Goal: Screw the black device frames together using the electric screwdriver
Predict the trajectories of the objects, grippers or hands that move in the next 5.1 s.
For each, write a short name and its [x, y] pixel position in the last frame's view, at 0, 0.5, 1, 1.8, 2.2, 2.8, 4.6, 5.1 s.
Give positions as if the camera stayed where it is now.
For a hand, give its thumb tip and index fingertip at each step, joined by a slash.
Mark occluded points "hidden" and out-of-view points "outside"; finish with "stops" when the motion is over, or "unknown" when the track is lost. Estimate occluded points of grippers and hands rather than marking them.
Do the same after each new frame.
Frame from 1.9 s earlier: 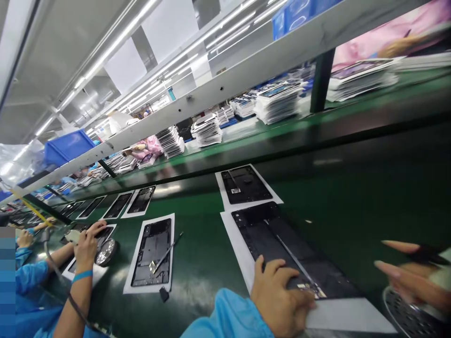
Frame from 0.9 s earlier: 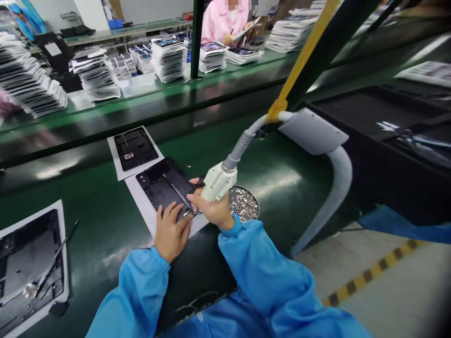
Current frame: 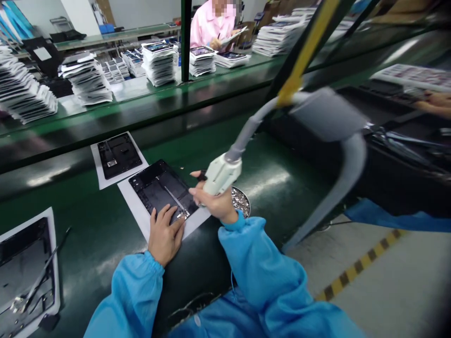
pale green electric screwdriver: [221, 177] [243, 161] [238, 158] [188, 182] [188, 188] [209, 171] [195, 148] [195, 148]
black device frame on white sheet: [163, 192] [164, 191] [166, 189] [157, 186] [155, 187] [161, 189] [145, 205] [127, 186]
left hand: [182, 224]/[186, 219] [178, 222]/[182, 217] [179, 221]/[182, 216] [182, 219]/[182, 209] [182, 220]/[183, 208] [180, 222]/[179, 210] [121, 215]/[118, 220] [105, 215]/[106, 211]
right hand: [189, 189]/[190, 181] [213, 173]/[214, 166] [212, 171]/[213, 166] [166, 197]/[168, 188] [168, 200]/[168, 192] [188, 185]/[193, 182] [170, 206]/[175, 195] [147, 187]/[147, 184]

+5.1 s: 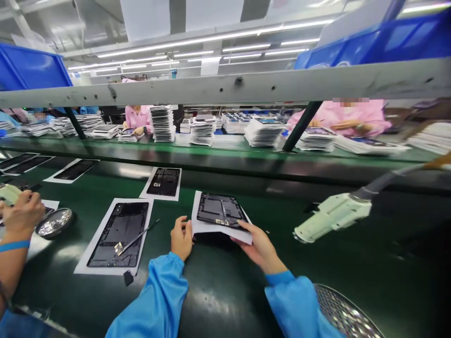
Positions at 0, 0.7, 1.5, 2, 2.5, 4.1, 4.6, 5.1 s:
pale green electric screwdriver: [334, 216] [334, 216] [334, 216] [334, 216] [334, 216] [392, 233] [407, 244] [433, 247]
black device frame on white sheet: [221, 211] [212, 187] [222, 184] stops
black device frame on white sheet: [164, 181] [164, 181] [164, 181] [164, 181] [142, 179] hidden [376, 252] [376, 252]
round metal screw tray: [345, 315] [345, 315] [345, 315] [345, 315] [345, 315] [345, 315] [345, 315] [373, 295]
left hand: [191, 221]/[187, 218] [198, 222]/[195, 218] [200, 223]/[197, 222] [172, 208]/[175, 208] [144, 190]/[146, 189] unknown
right hand: [235, 222]/[235, 220] [221, 196]/[221, 195] [207, 210]/[212, 205] [201, 228]/[213, 215] unknown

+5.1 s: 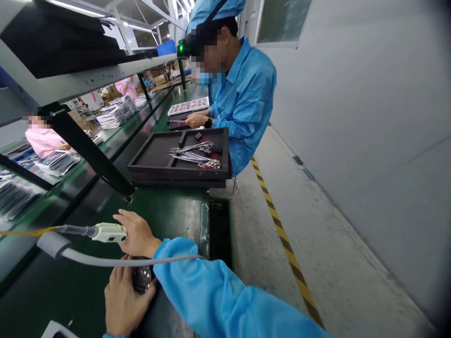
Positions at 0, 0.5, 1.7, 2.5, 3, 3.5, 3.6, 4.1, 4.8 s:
pale green electric screwdriver: [110, 233] [113, 232] [115, 240] [100, 248] [104, 240] [109, 231] [113, 234] [77, 302] [79, 307]
black device frame on white sheet: [58, 333] [58, 333] [58, 333] [58, 333] outside outside outside outside outside
round metal screw tray: [140, 274] [139, 271] [121, 289] [110, 293] [138, 318] stops
left hand: [150, 274]/[134, 257] [151, 272]/[134, 263] [143, 281]/[121, 272] [111, 267]/[101, 266] unknown
right hand: [119, 238]/[112, 216] [121, 239]/[116, 224] [125, 243]/[121, 234] [118, 248]/[108, 232] [116, 244]/[109, 230] [117, 245]/[116, 234] [111, 253]/[114, 242] [78, 321]/[86, 297] [79, 324]/[90, 303]

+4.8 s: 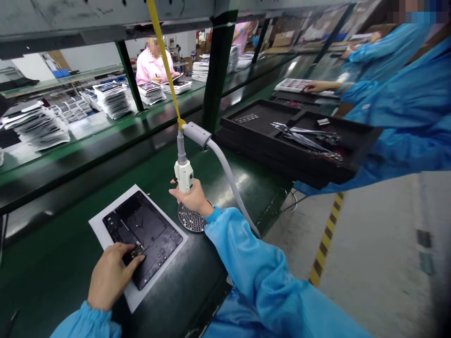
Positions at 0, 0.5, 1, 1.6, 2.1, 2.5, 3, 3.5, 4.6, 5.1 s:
pale green electric screwdriver: [184, 176] [187, 176] [195, 173] [196, 173] [180, 194] [166, 209] [167, 209] [193, 178] [190, 184] [161, 211]
black device frame on white sheet: [142, 237] [142, 237] [142, 237] [141, 230] [133, 223] [128, 222] [128, 223] [136, 219] [135, 218] [127, 222]
left hand: [140, 251]/[135, 247] [142, 231]/[140, 232] [163, 253]/[163, 258] [165, 266]/[167, 261] [162, 248]/[166, 243] [163, 250]/[167, 243] [162, 250]/[167, 243] [159, 249]/[159, 239] [161, 245]/[159, 238] [164, 248]/[162, 237]
right hand: [169, 188]/[171, 184] [169, 188]/[170, 180] [174, 191]/[176, 183] [174, 190]/[177, 183] [154, 213]/[156, 203] [144, 228]/[151, 225] [146, 227]/[146, 216] [170, 195]/[174, 187] [159, 204]/[162, 194] [138, 232]/[143, 225]

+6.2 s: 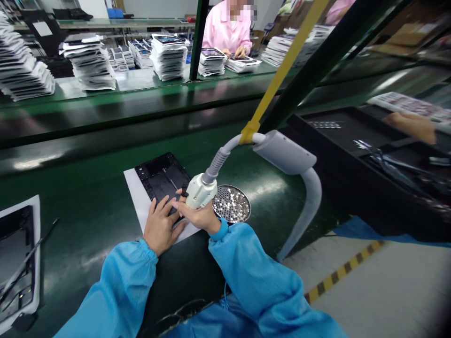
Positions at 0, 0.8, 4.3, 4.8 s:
pale green electric screwdriver: [200, 192] [225, 177] [219, 162] [244, 159]
black device frame on white sheet: [165, 183] [192, 193] [110, 145] [110, 145]
black device frame on white sheet: [16, 260] [16, 260] hidden [181, 191]
left hand: [184, 220]/[185, 209] [162, 228]/[161, 221] unknown
right hand: [173, 202]/[177, 202] [196, 184]/[200, 184] [202, 178]/[200, 167] [218, 167]/[220, 167]

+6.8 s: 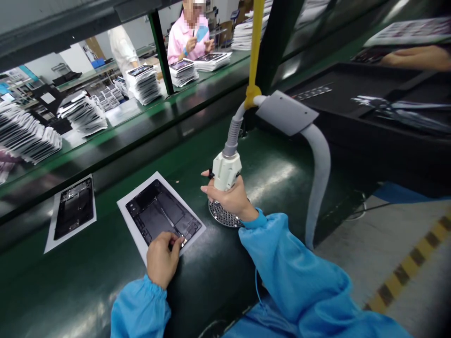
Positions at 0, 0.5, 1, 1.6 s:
pale green electric screwdriver: [226, 171] [197, 167] [180, 183] [183, 199]
black device frame on white sheet: [161, 217] hidden hidden [153, 207]
flex cable with small circuit board: [169, 221] hidden hidden [165, 209]
right hand: [200, 188]/[200, 177] [188, 186]/[191, 178] [168, 203]/[175, 196] [164, 214]/[165, 203]

